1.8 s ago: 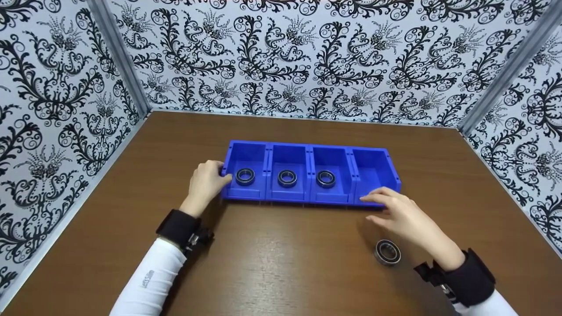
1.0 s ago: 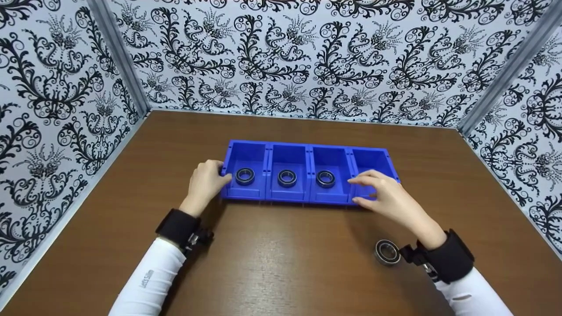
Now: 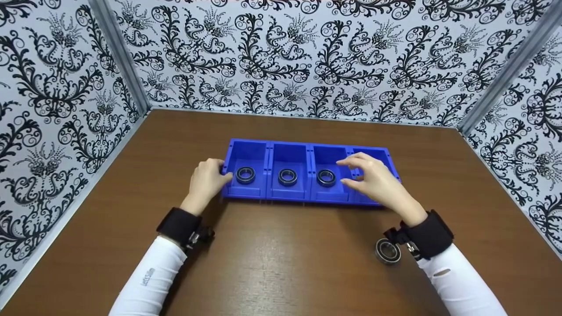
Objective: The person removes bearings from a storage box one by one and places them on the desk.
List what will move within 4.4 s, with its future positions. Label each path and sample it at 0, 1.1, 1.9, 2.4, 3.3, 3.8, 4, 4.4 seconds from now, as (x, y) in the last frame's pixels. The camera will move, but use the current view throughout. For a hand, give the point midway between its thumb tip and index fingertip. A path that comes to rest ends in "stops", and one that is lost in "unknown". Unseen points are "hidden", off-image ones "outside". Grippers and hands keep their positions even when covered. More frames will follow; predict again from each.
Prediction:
right hand: (342, 176) (330, 171) (324, 173) (324, 173) (324, 178) stops

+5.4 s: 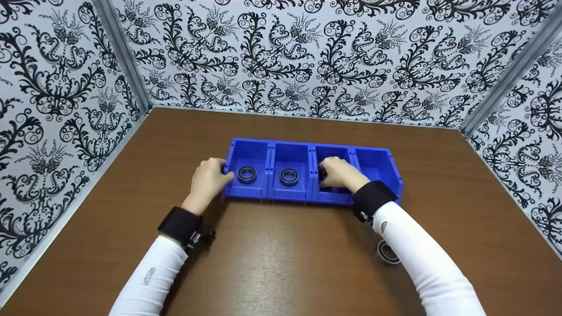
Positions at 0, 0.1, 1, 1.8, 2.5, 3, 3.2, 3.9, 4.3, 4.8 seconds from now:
black and silver ball bearing: (328, 176) (328, 176) (328, 176) (330, 172) (330, 169) (330, 166) (331, 165) (332, 163) stops
right hand: (326, 184) (326, 184) (325, 182) (327, 178) (326, 174) (326, 172) (326, 170) (327, 167) stops

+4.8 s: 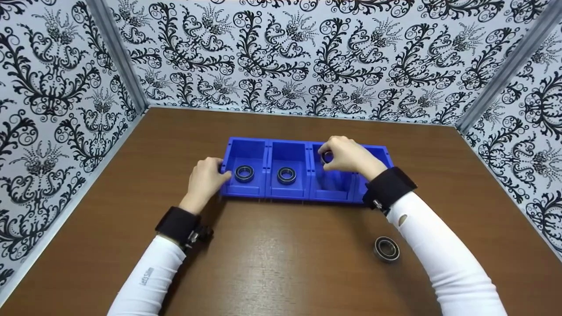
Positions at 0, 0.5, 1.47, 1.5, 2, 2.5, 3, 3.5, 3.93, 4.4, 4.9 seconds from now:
black and silver ball bearing: (329, 158) (330, 157) (333, 163) (333, 163) (334, 168) (336, 174) (337, 181) (337, 189) (336, 196) (336, 203) (337, 211)
right hand: (324, 163) (324, 162) (327, 167) (327, 168) (328, 172) (331, 178) (332, 186) (332, 194) (331, 201) (331, 208) (333, 217)

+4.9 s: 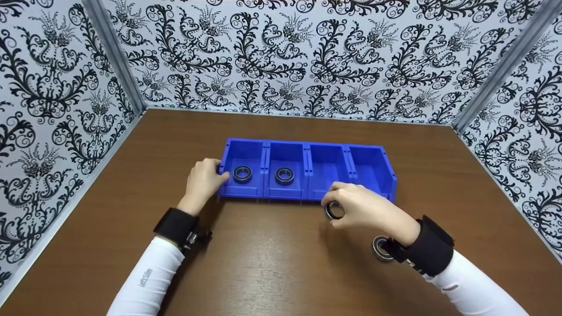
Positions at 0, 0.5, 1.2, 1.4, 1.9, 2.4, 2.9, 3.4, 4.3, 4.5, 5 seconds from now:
black and silver ball bearing: (335, 211) (336, 218) (337, 229) (337, 231) (337, 238) (335, 242) (334, 245) stops
right hand: (331, 216) (333, 226) (332, 236) (333, 238) (333, 244) (331, 249) (330, 251) stops

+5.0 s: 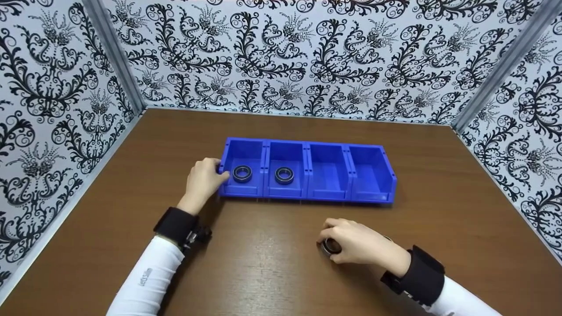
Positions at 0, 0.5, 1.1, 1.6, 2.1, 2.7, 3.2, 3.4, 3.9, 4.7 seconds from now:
right hand: (327, 253) (327, 252) (326, 252) (326, 250) (329, 234) (346, 218) (366, 202) (372, 199) (386, 192) (397, 185)

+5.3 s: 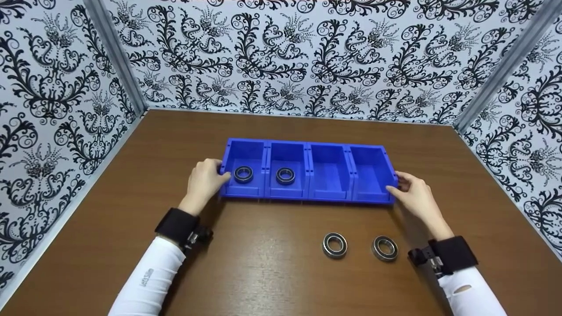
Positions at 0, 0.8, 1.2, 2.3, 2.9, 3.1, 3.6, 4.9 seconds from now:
left hand: (229, 176) (229, 175) (229, 174) (229, 174) (230, 171) (229, 170) (230, 168) (238, 163)

